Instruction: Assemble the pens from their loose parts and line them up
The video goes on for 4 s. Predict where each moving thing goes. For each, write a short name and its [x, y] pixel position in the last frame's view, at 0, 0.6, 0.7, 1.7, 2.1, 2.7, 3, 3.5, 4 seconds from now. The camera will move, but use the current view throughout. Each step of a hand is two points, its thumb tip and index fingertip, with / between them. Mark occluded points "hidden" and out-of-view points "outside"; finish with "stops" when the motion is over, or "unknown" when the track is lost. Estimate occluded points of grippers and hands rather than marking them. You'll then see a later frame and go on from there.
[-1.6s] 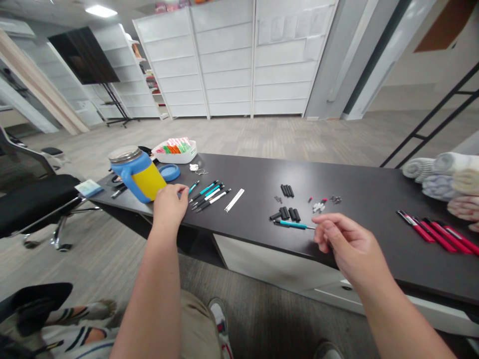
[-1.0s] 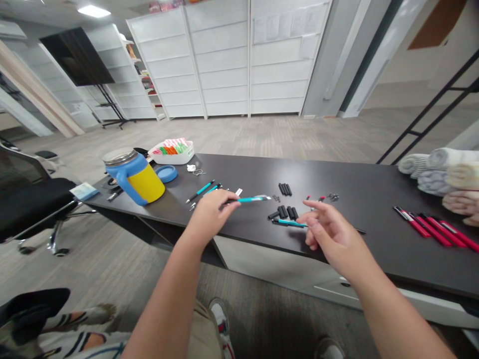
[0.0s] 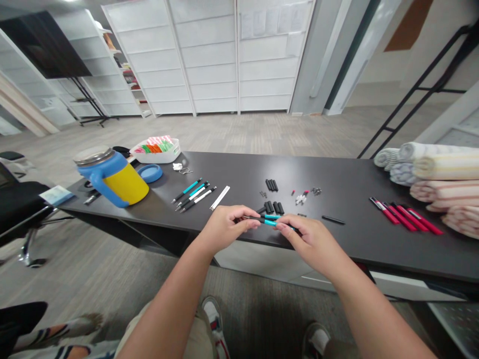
teal and black pen: [268, 222] [268, 224] [267, 224] [271, 225] [273, 226] [276, 226] [280, 226] [279, 227] [284, 224]
left hand: [258, 224]/[258, 221] [256, 221]/[256, 228] [257, 220]/[255, 229] [260, 221]/[256, 230] [262, 227]/[262, 225] [259, 219]/[255, 230] [251, 218]/[251, 220] [247, 220]/[251, 218] [235, 212]/[234, 207]
right hand: [277, 227]/[275, 232] [276, 229]/[270, 229] [276, 229]/[272, 231] [274, 229]/[269, 225] [274, 229]/[270, 228] [274, 229]/[272, 228] [276, 229]/[275, 227] [277, 229]/[269, 225] [279, 226]/[272, 223]

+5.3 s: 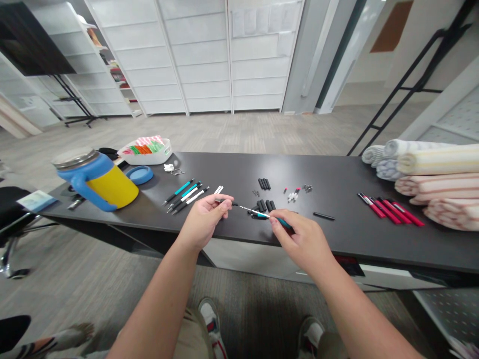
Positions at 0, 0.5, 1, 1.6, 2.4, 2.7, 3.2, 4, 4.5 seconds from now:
teal and black pen: [278, 220] [278, 223] [270, 230] [268, 227] [265, 226] [265, 225] [263, 225] [261, 229] [266, 219]
left hand: [232, 202]/[233, 201] [237, 208]/[237, 206] [256, 228]/[255, 224] [257, 228]/[255, 224] [256, 224]/[255, 224] [255, 222]/[255, 224] [258, 228]/[255, 221] [258, 231]/[256, 230] [260, 230]/[259, 225]
right hand: [274, 221]/[268, 221] [272, 224]/[266, 222] [265, 232]/[266, 228] [265, 232]/[265, 229] [265, 228]/[264, 228] [266, 229]/[263, 228] [265, 228]/[263, 228] [265, 231]/[261, 234] [287, 214]/[287, 208]

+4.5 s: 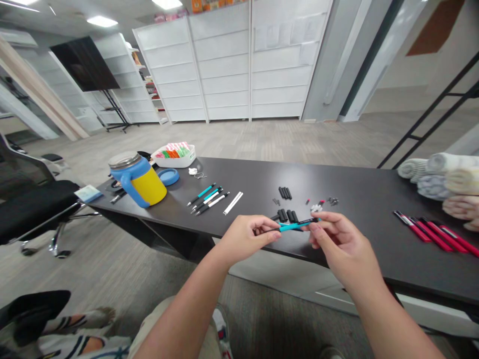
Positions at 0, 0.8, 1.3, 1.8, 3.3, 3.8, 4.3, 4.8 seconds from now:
teal and black pen: [290, 227] [240, 186] [192, 193] hidden [188, 197] stops
white ink refill: hidden hidden hidden hidden [310, 229] [310, 229] [304, 223] [297, 217]
teal and black pen: [204, 192] [204, 192] [204, 192] [208, 193] [193, 193] stops
teal and black pen: [207, 198] [207, 198] [207, 198] [210, 197] [194, 197] stops
left hand: [281, 238]/[280, 233] [234, 200]/[234, 198] [184, 198]/[185, 200] [211, 204]/[208, 198] [231, 206]/[231, 207] [261, 216]/[261, 215] [285, 234]/[285, 229] [277, 220]/[280, 221]

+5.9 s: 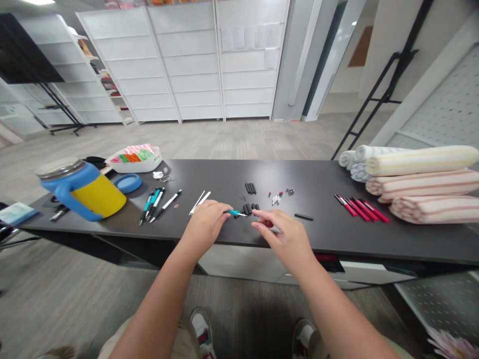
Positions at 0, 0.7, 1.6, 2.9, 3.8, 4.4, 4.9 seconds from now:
teal pen barrel: [232, 212] [231, 211] [214, 204] [236, 200] [213, 193] [216, 202] [256, 225]
white ink refill: [244, 215] [249, 214] [251, 206] [262, 194] [254, 202] [258, 199] [251, 197]
left hand: [228, 214]/[233, 212] [227, 213]/[231, 211] [206, 206]/[215, 204] [238, 202]/[240, 203] [223, 192]/[222, 192] [236, 202]/[231, 203] [261, 225]/[264, 224]
right hand: [256, 223]/[253, 216] [261, 219]/[256, 220] [268, 210]/[267, 212] [282, 203]/[280, 203] [273, 207]/[271, 208] [278, 205]/[276, 206] [269, 202]/[267, 205]

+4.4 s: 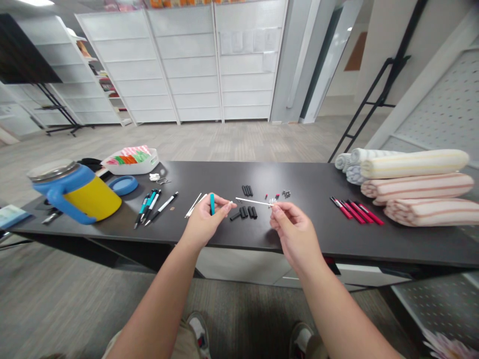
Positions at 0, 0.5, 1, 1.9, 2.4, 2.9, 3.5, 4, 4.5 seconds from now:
teal pen barrel: [213, 204] [252, 228] [256, 233] [262, 240] [258, 224] [264, 223] [254, 217] [231, 206] [242, 216]
white ink refill: [254, 201] [248, 200] [246, 201] [247, 203] [260, 195] [257, 198] [258, 197] [255, 209] [253, 217]
left hand: [232, 205]/[227, 206] [257, 228]/[260, 227] [253, 230]/[261, 228] [258, 233]/[267, 228] [268, 234]/[264, 221] [264, 229]/[264, 228] [253, 220]/[257, 220] [232, 209]/[238, 207] [242, 219]/[244, 218]
right hand: [273, 208]/[272, 209] [264, 205]/[263, 207] [262, 208]/[260, 210] [261, 209]/[260, 212] [276, 206]/[274, 207] [275, 214]/[271, 211] [279, 211]/[277, 208] [277, 215]/[274, 216] [263, 221]/[259, 220]

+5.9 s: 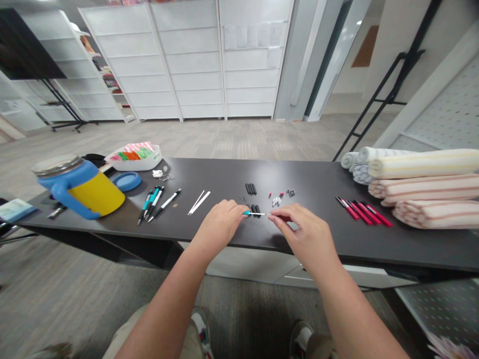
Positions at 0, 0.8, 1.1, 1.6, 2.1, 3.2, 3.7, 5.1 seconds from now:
teal pen barrel: [245, 213] [249, 219] [237, 207] [238, 208] [244, 213] [248, 217] [252, 223] [251, 222]
black pen barrel: [306, 219] [306, 219] [299, 217] [288, 214] [277, 209] [272, 217] [265, 224] [262, 223]
white ink refill: [257, 214] [258, 221] [248, 205] [249, 206] [255, 213] [257, 217] hidden hidden
left hand: [245, 216]/[247, 215] [246, 222]/[249, 220] [240, 210]/[242, 211] [240, 211]/[242, 211] [245, 217]/[245, 216] [249, 221]/[248, 219] [249, 227]/[253, 224] [250, 226]/[253, 222]
right hand: [273, 217]/[272, 218] [261, 225]/[259, 222] [296, 213]/[296, 211] [287, 217]/[285, 218] [274, 214]/[274, 212] [271, 222]/[273, 218] [262, 229]/[264, 226] [259, 226]/[260, 229]

